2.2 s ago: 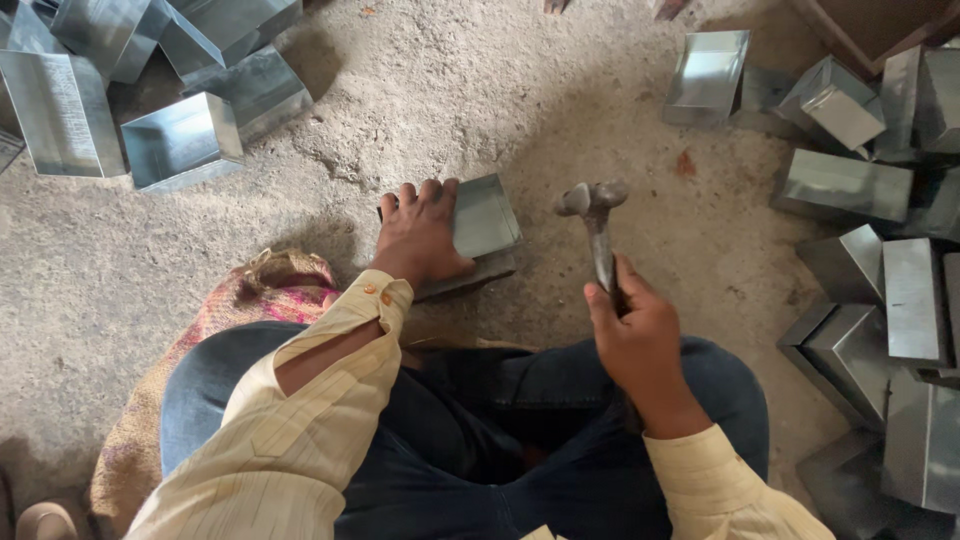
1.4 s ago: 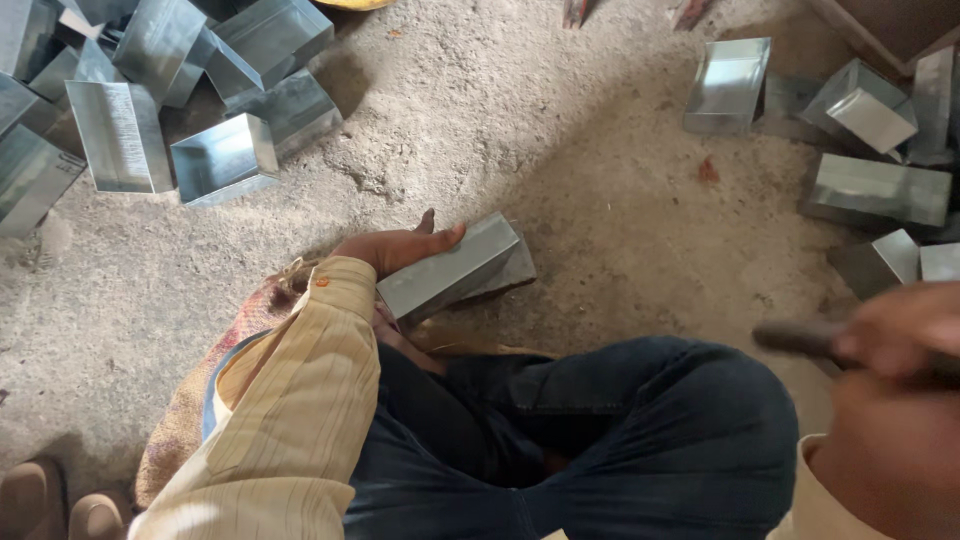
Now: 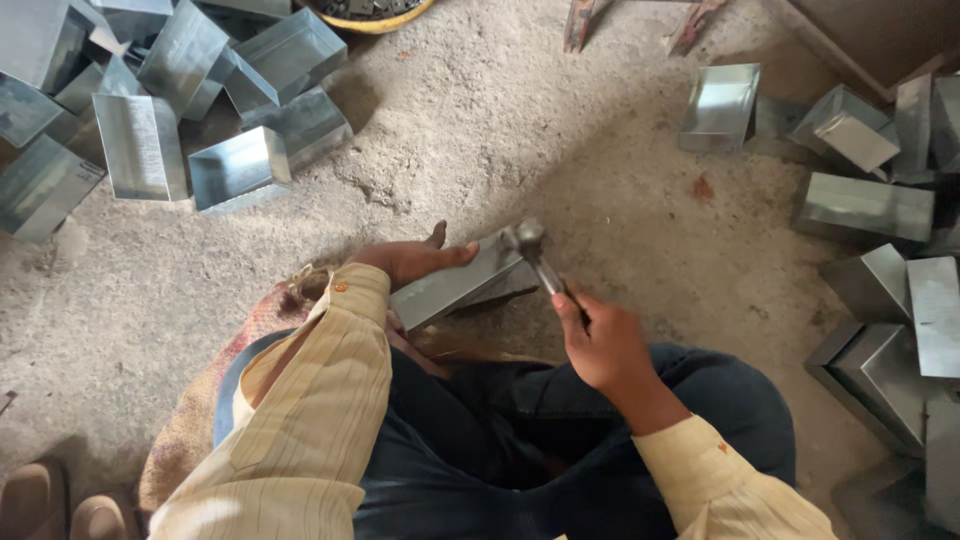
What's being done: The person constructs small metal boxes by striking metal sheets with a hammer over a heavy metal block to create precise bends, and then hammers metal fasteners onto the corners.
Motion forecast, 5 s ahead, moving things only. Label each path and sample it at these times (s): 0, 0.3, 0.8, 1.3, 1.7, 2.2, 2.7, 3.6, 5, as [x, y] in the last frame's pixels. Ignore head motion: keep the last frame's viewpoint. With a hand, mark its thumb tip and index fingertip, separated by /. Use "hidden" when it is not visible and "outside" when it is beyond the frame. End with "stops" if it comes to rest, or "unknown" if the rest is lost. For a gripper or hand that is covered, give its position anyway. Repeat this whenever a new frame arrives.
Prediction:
ball-peen hammer: [549, 279] [616, 277] [573, 287] [634, 294] [614, 294] [607, 296] [606, 297] [589, 269] [642, 252]
open sheet-metal box: [456, 282] [455, 279] [456, 278] [461, 267] [457, 265] [459, 266] [471, 269] [472, 266] [480, 258]
left hand: [474, 252]/[432, 228] [474, 250]/[431, 225] [478, 250]/[433, 213] [470, 259]/[425, 248] [462, 238]/[425, 189] [460, 247]/[451, 200] [470, 271]/[434, 192] [477, 317]/[472, 222] [481, 241]/[485, 234]
right hand: [554, 295]/[561, 278] [610, 285]/[600, 274] [575, 305]/[578, 274] [626, 280]/[621, 289] [607, 280]/[595, 287] [597, 282]/[589, 295] [595, 286]/[586, 298] [585, 291]/[597, 264] [623, 293]/[648, 245]

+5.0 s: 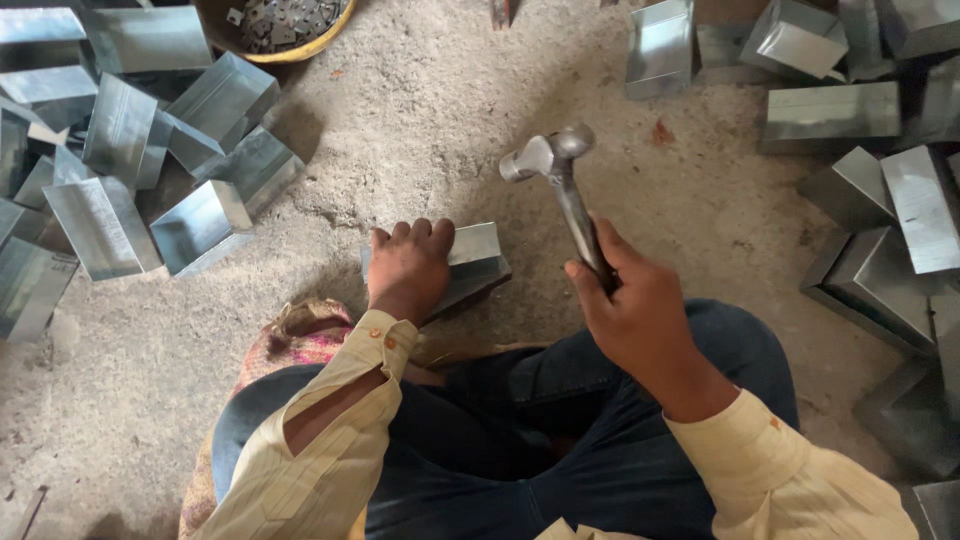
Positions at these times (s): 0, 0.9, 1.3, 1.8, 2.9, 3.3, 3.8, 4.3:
ball-peen hammer: [582, 228] [638, 235] [667, 206] [508, 198] [521, 294] [485, 318] [543, 309] [544, 307]
open sheet-metal box: [442, 262] [446, 264] [458, 249] [459, 239] [407, 252] [400, 252] [402, 242] [411, 241]
left hand: [436, 247]/[440, 239] [397, 309]/[354, 235] [407, 268]/[393, 246] [405, 258]/[400, 250] [379, 241]/[370, 251] [366, 236]/[362, 249] [372, 232]/[359, 232] [378, 226]/[367, 217]
right hand: [572, 273]/[588, 220] [620, 264]/[653, 206] [601, 253]/[633, 205] [490, 234]/[498, 191] [521, 329]/[531, 294] [491, 346]/[492, 307] [532, 323]/[539, 326] [528, 326]/[535, 312]

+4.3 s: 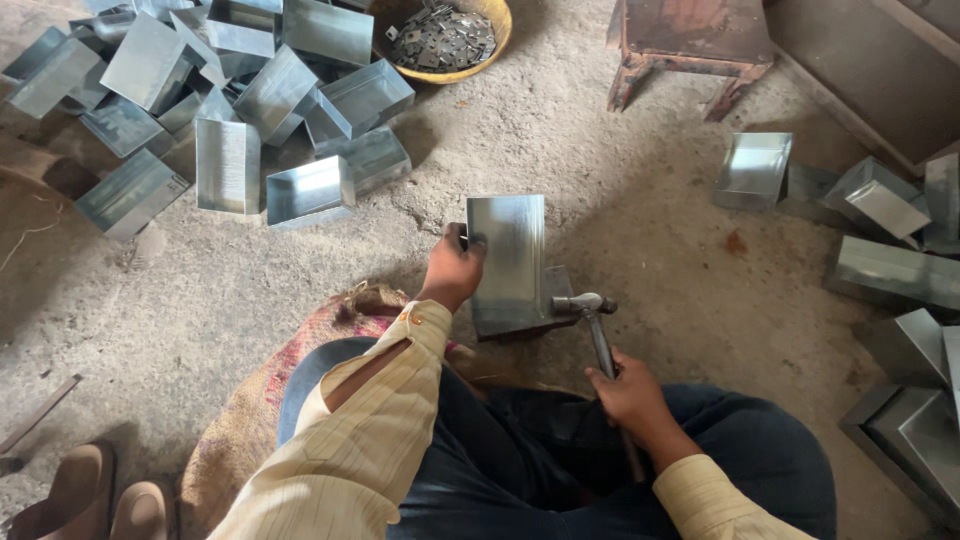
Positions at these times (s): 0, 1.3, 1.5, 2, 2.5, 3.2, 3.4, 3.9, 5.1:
ball-peen hammer: [605, 357] [555, 242] [644, 288] [611, 388] [614, 394] [613, 395] [614, 395] [620, 396] [738, 259]
open sheet-metal box: [506, 261] [532, 244] [530, 257] [528, 259] [502, 277] [502, 276] [501, 273] [523, 277] [517, 274]
left hand: [479, 241]/[469, 231] [500, 251]/[490, 231] [501, 250]/[488, 230] [495, 248]/[485, 237] [479, 279]/[458, 261] [498, 282]/[538, 242] [528, 283]/[547, 274] [525, 259]/[539, 235] [537, 274]/[550, 249]
right hand: [587, 370]/[594, 360] [559, 278]/[578, 213] [622, 314]/[625, 300] [600, 400]/[602, 399] [600, 403]/[602, 401] [601, 403]/[599, 401] [602, 404]/[600, 400] [607, 400]/[602, 396] [694, 283]/[732, 226]

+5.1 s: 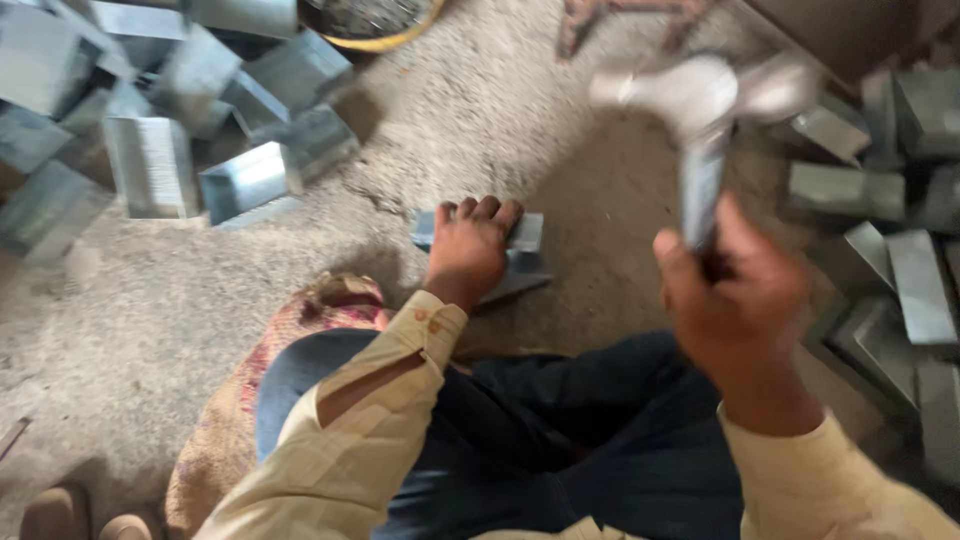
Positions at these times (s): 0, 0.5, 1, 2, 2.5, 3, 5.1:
ball-peen hammer: [699, 202] [594, 256] [595, 266] [590, 253] [537, 290] [522, 270] [541, 312]
open sheet-metal box: [477, 240] [468, 247] [457, 254] [459, 268] [434, 247] outside hidden
left hand: [497, 237]/[507, 209] [504, 246]/[506, 231] [486, 231]/[489, 221] [470, 254]/[429, 225] [440, 283]/[412, 180] outside unknown
right hand: [659, 232]/[691, 169] [583, 267]/[584, 250] [587, 284]/[594, 252] [590, 260]/[613, 224] [530, 306]/[549, 252] [514, 275]/[536, 221] [959, 268]/outside

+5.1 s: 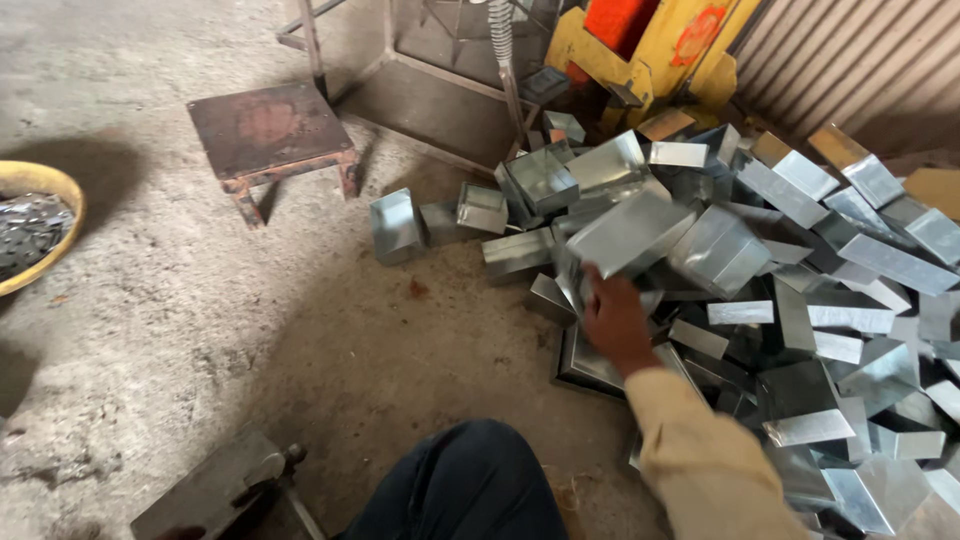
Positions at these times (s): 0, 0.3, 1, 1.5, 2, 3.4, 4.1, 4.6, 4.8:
ball-peen hammer: [303, 510] [303, 510] [303, 510] [303, 510] [335, 530] [236, 517] [243, 497] [292, 423] [215, 505]
open sheet-metal box: hidden [517, 371] [155, 525] [151, 529] outside [134, 525] [140, 526] outside outside
shiny sheet-metal box: [630, 235] [419, 365] stops
right hand: [593, 299]/[588, 261] [547, 329]/[548, 301] outside [309, 487]/[328, 449] [315, 507]/[322, 513] [262, 531]/[244, 475] [264, 517]/[250, 456] [235, 470]/[250, 428] [233, 507]/[240, 465]

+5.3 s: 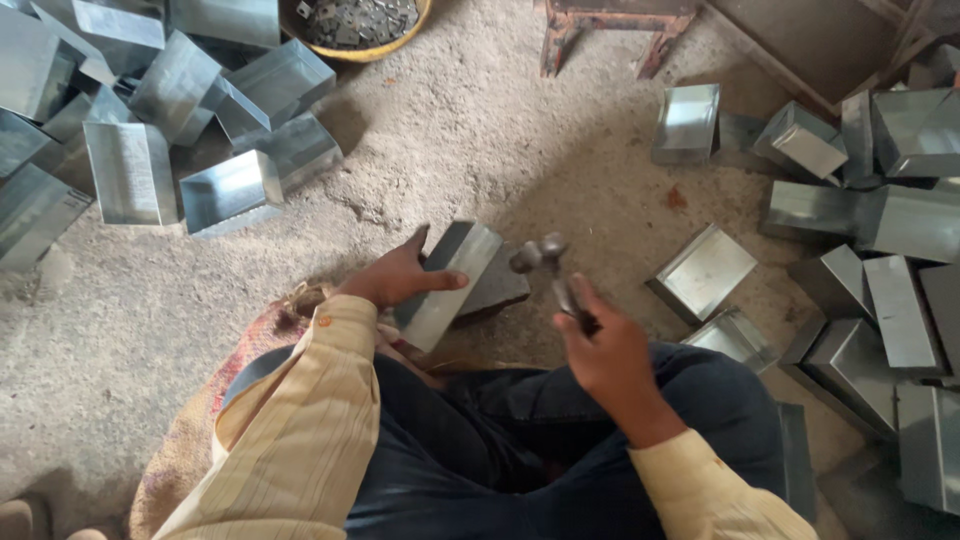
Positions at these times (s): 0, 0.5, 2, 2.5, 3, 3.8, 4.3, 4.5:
ball-peen hammer: [567, 297] [871, 346] [538, 273] [567, 262] [664, 249] [544, 266] [535, 275] [563, 294]
open sheet-metal box: [447, 285] [480, 217] [487, 216] [489, 217] [447, 285] [445, 287] [445, 287] [446, 295]
left hand: [464, 279]/[427, 234] [493, 279]/[429, 188] [500, 279]/[445, 187] [497, 277]/[447, 187] [460, 257]/[427, 229] [458, 264]/[420, 236] [455, 266]/[418, 244] [467, 281]/[424, 232]
right hand: [561, 315]/[579, 276] [716, 270]/[755, 224] [546, 288]/[556, 243] [557, 281]/[575, 240] [644, 267]/[677, 211] [540, 285]/[551, 249] [535, 289]/[543, 259] [551, 293]/[551, 280]

